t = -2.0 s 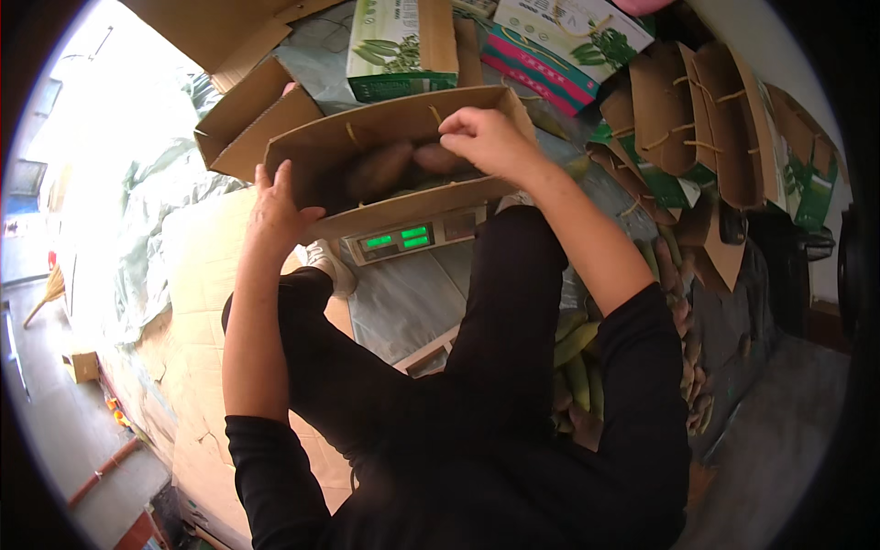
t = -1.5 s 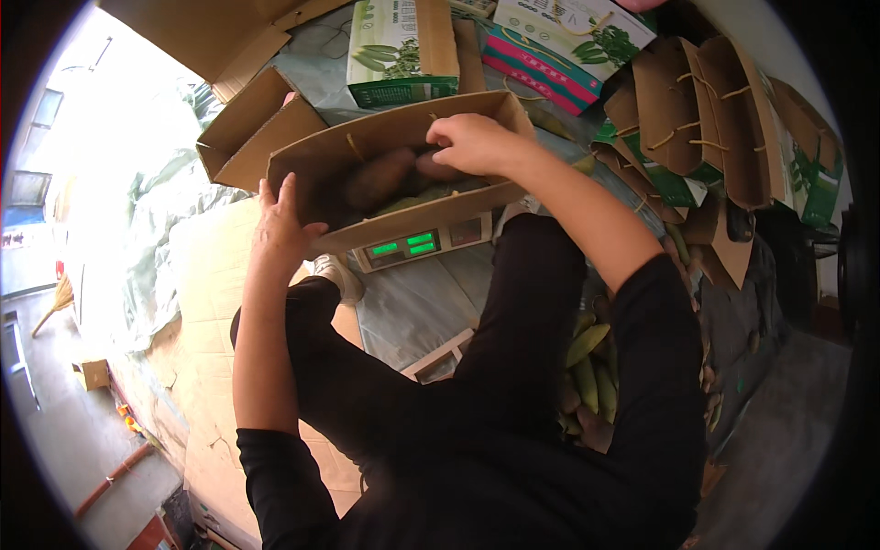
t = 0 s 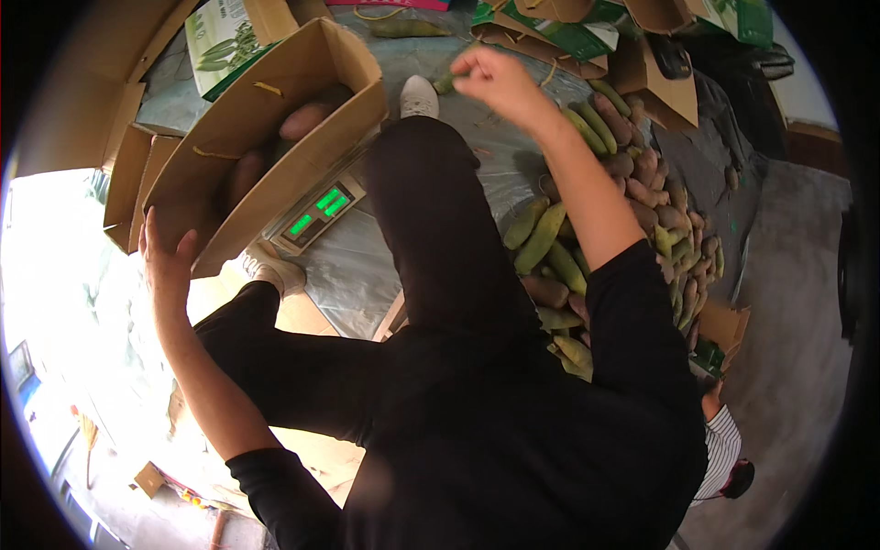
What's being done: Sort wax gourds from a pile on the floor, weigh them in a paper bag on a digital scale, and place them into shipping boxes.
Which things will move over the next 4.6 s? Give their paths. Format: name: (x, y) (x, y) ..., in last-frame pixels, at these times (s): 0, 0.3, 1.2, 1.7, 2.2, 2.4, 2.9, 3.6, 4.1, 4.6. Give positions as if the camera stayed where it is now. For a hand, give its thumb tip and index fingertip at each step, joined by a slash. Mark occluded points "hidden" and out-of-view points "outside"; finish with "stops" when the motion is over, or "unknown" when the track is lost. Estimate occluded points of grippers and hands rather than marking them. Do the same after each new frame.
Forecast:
cardboard gift box with yellow rope handles: (261, 148) (261, 148) (260, 147) (262, 147) (266, 144) (267, 150) (265, 148) (261, 150) (263, 148) (285, 131)
long pale green gourd: (540, 236) (540, 236) (532, 236) (523, 180) (383, 21) (268, 102) (277, 158) stops
tapered green gourd: (523, 221) (523, 221) (523, 221) (523, 221) (523, 221) (523, 221) (523, 221) (507, 184) (538, 198) (548, 214)
left hand: (188, 233)/(152, 204) (179, 237)/(144, 213) (195, 241)/(156, 213) (203, 241)/(163, 211) (205, 240)/(166, 211) (206, 239)/(168, 209) (196, 238)/(165, 211) (174, 238)/(147, 220) (174, 233)/(146, 215) (192, 209)/(165, 185)
right hand: (460, 86)/(456, 78) (499, 210)/(502, 213) (532, 216)/(550, 199) (519, 184)/(529, 159) (423, 17)/outside (284, 84)/(291, 41) (458, 98)/(456, 88) (513, 205)/(517, 188) (502, 195)/(496, 173) (508, 213)/(506, 205)

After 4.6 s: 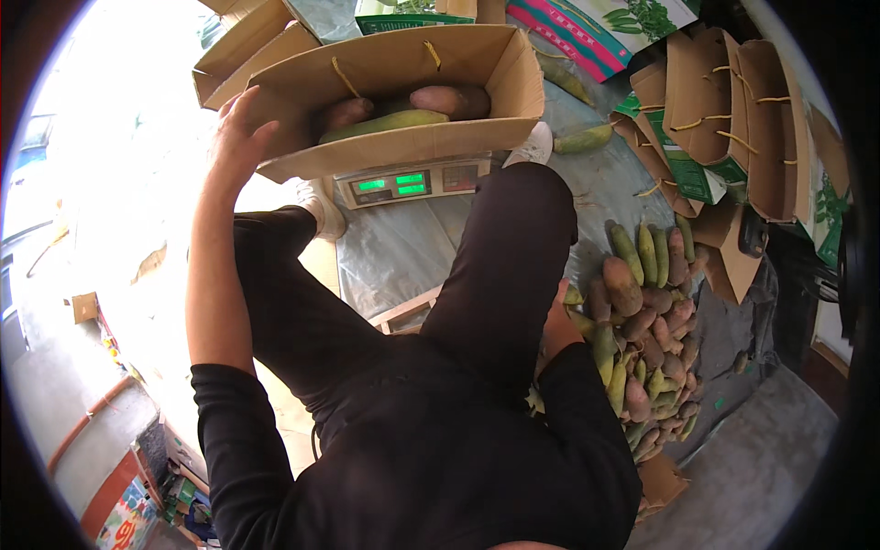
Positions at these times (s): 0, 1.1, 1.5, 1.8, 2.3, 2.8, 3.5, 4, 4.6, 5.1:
cardboard gift box with yellow rope handles: (393, 102) (374, 104) (374, 103) (377, 104) (382, 103) (374, 106) (361, 100) (365, 103) (367, 105) (372, 107)
tapered green gourd: (569, 294) (618, 129) (377, 122) stops
left hand: (270, 122)/(257, 84) (259, 137)/(240, 102) (257, 136)/(239, 103) (260, 133)/(241, 98) (260, 127)/(244, 92) (255, 130)/(232, 92) (240, 135)/(211, 109) (242, 131)/(233, 134) (254, 143)/(246, 150) (258, 155)/(249, 158)
right hand: (535, 276)/(537, 268) (687, 160)/(694, 146) (552, 102)/(559, 82) (558, 209)/(553, 202) (522, 269)/(509, 269) (526, 254)/(511, 253) (533, 198)/(532, 191) (544, 55)/(546, 56) (506, 84)/(513, 81) (508, 86)/(522, 84)

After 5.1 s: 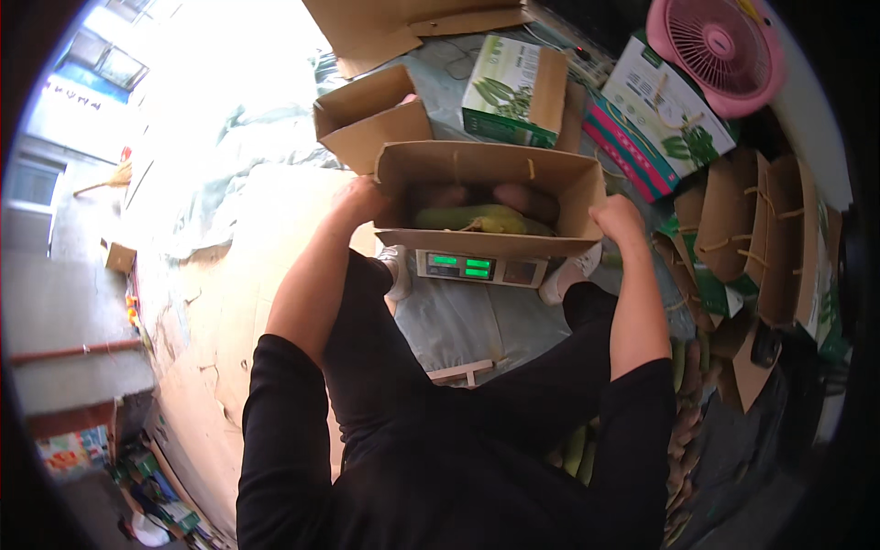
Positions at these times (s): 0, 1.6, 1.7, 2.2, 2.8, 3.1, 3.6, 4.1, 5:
cardboard gift box with yellow rope handles: (487, 198) (271, 392) (277, 398) (260, 426) stops
green and white gift box with rope handles: (793, 241) (793, 241) (793, 241) (793, 241) (793, 241) (793, 241) (793, 241) (800, 253) (821, 262)
left hand: (386, 200)/(375, 198) (244, 411)/(243, 415) (249, 416)/(247, 420) (251, 363)/(243, 356) (359, 371)/(352, 357) (354, 368)/(347, 355) (348, 343)/(344, 334) (341, 263)/(342, 254) (352, 172)/(352, 157)
right hand: (594, 211)/(604, 211) (326, 351)/(331, 345) (330, 361)/(335, 355) (333, 264)/(365, 269) (607, 256)/(608, 285) (665, 269)/(659, 297) (731, 292)/(720, 305) (813, 304)/(813, 301) unknown

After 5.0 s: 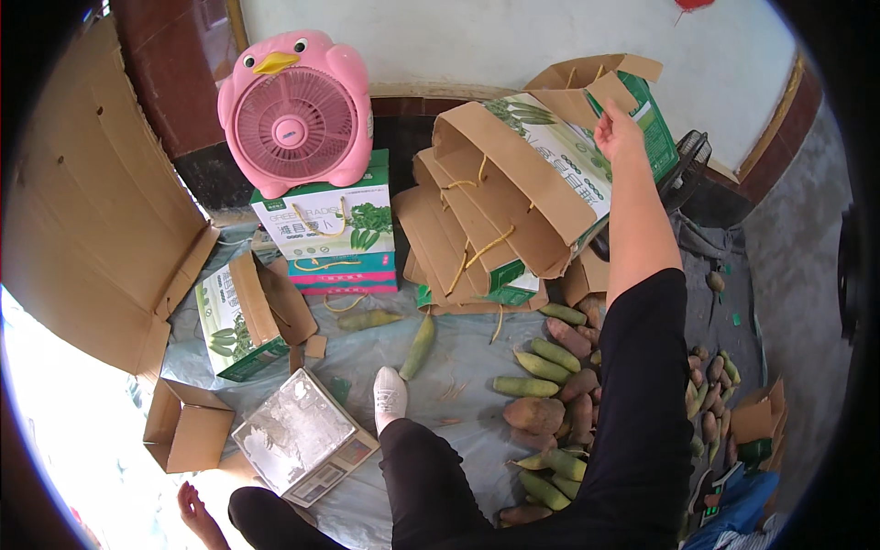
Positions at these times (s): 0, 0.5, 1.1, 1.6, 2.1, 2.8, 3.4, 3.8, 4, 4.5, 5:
green gift box with a round hole in its flap: (616, 117) (614, 118) (627, 130) (238, 417) (252, 480) (279, 452) (282, 438) (272, 441) stops
green and white gift box with rope handles: (529, 176) (529, 176) (529, 176) (529, 176) (529, 176) (529, 176) (529, 176) (460, 399) (456, 398) (354, 344) (183, 313)
left hand: (192, 493)/(184, 483) (191, 494)/(184, 484) (225, 479)/(224, 468) (341, 460)/(325, 438) (279, 485)/(266, 466) (308, 492)/(296, 463) (286, 501)/(287, 493) (266, 490)/(267, 485) (264, 493)/(265, 485) (266, 494)/(267, 485) (271, 498)/(273, 492)
right hand: (607, 101)/(611, 107) (622, 65)/(622, 66) (608, 250)/(616, 209) (342, 543)/(332, 543) (283, 418)/(279, 405) (322, 488)/(316, 457) (332, 471)/(330, 456) (477, 420)/(478, 398) (479, 422)/(482, 416) (396, 375)/(405, 368) (219, 322)/(225, 311)

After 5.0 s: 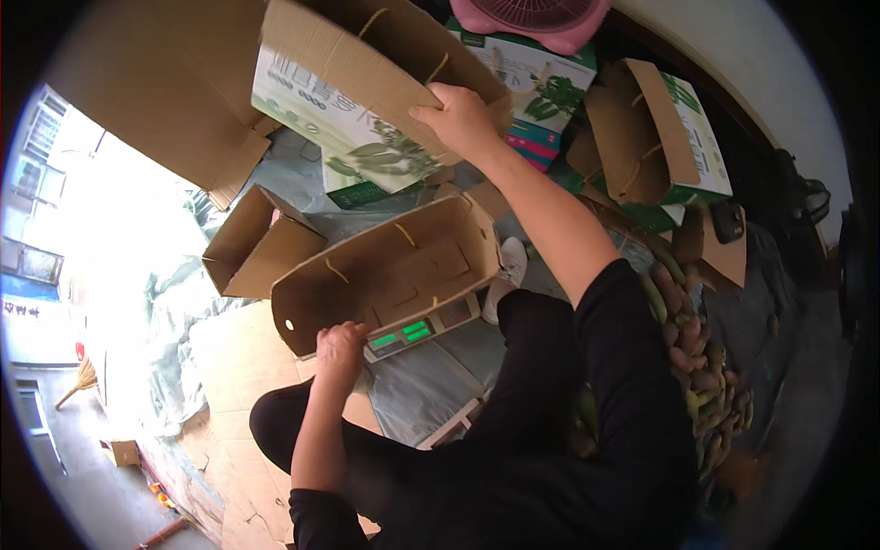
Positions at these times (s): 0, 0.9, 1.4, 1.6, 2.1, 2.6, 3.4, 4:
green and white gift box with rope handles: (378, 85) (368, 155) stops
green gourd with yellowish tip: (632, 404) (632, 404) (632, 404) (632, 404) (632, 404) (630, 399) (629, 397) (627, 336)
left hand: (361, 341)/(364, 335) (356, 345)/(370, 336) (358, 334)/(363, 317) (351, 338)/(353, 307) (348, 353)/(339, 313) (349, 361)/(338, 318) (359, 356)/(345, 321) (346, 338)/(348, 330)
right hand: (414, 113)/(420, 106) (455, 146)/(457, 137) (595, 305)/(593, 296) (592, 381)/(592, 378) (572, 435)/(575, 431) (619, 399)/(630, 378) (598, 405)/(597, 396) (623, 358)/(635, 338)

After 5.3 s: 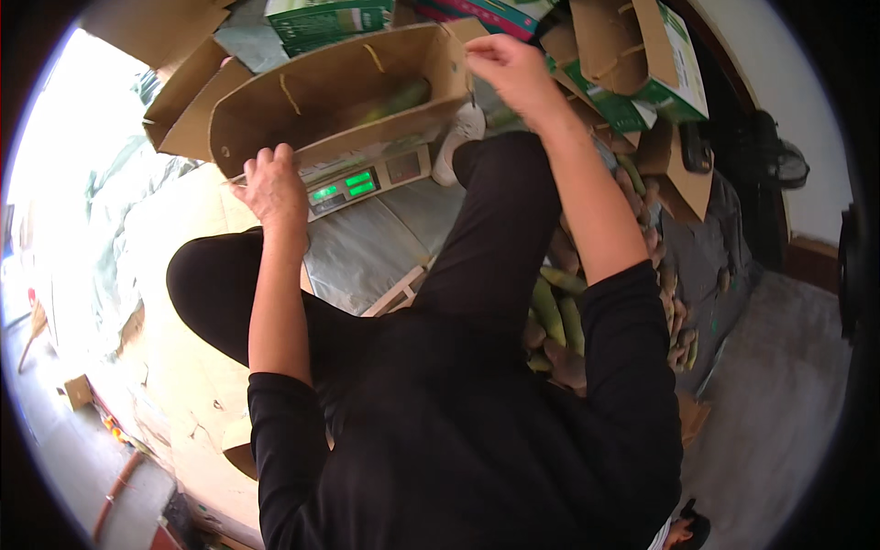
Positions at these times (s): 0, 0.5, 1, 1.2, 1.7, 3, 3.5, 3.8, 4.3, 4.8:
large purplish-brown gourd: (567, 364) (567, 364) (562, 351) (560, 349) (576, 224) (345, 114) stops
reddish-brown gourd: (533, 333) (533, 333) (533, 333) (533, 333) (533, 333) (533, 333) (533, 333) (533, 333) (530, 327) (538, 283)
right hand: (468, 63)/(467, 51) (548, 283)/(553, 281) (555, 366)/(563, 346) (555, 368)/(566, 344) (565, 239)/(585, 211) (420, 57)/(422, 49) (562, 240)/(567, 241) (542, 320)/(547, 330) (535, 323)/(535, 331) (525, 291)/(547, 283)

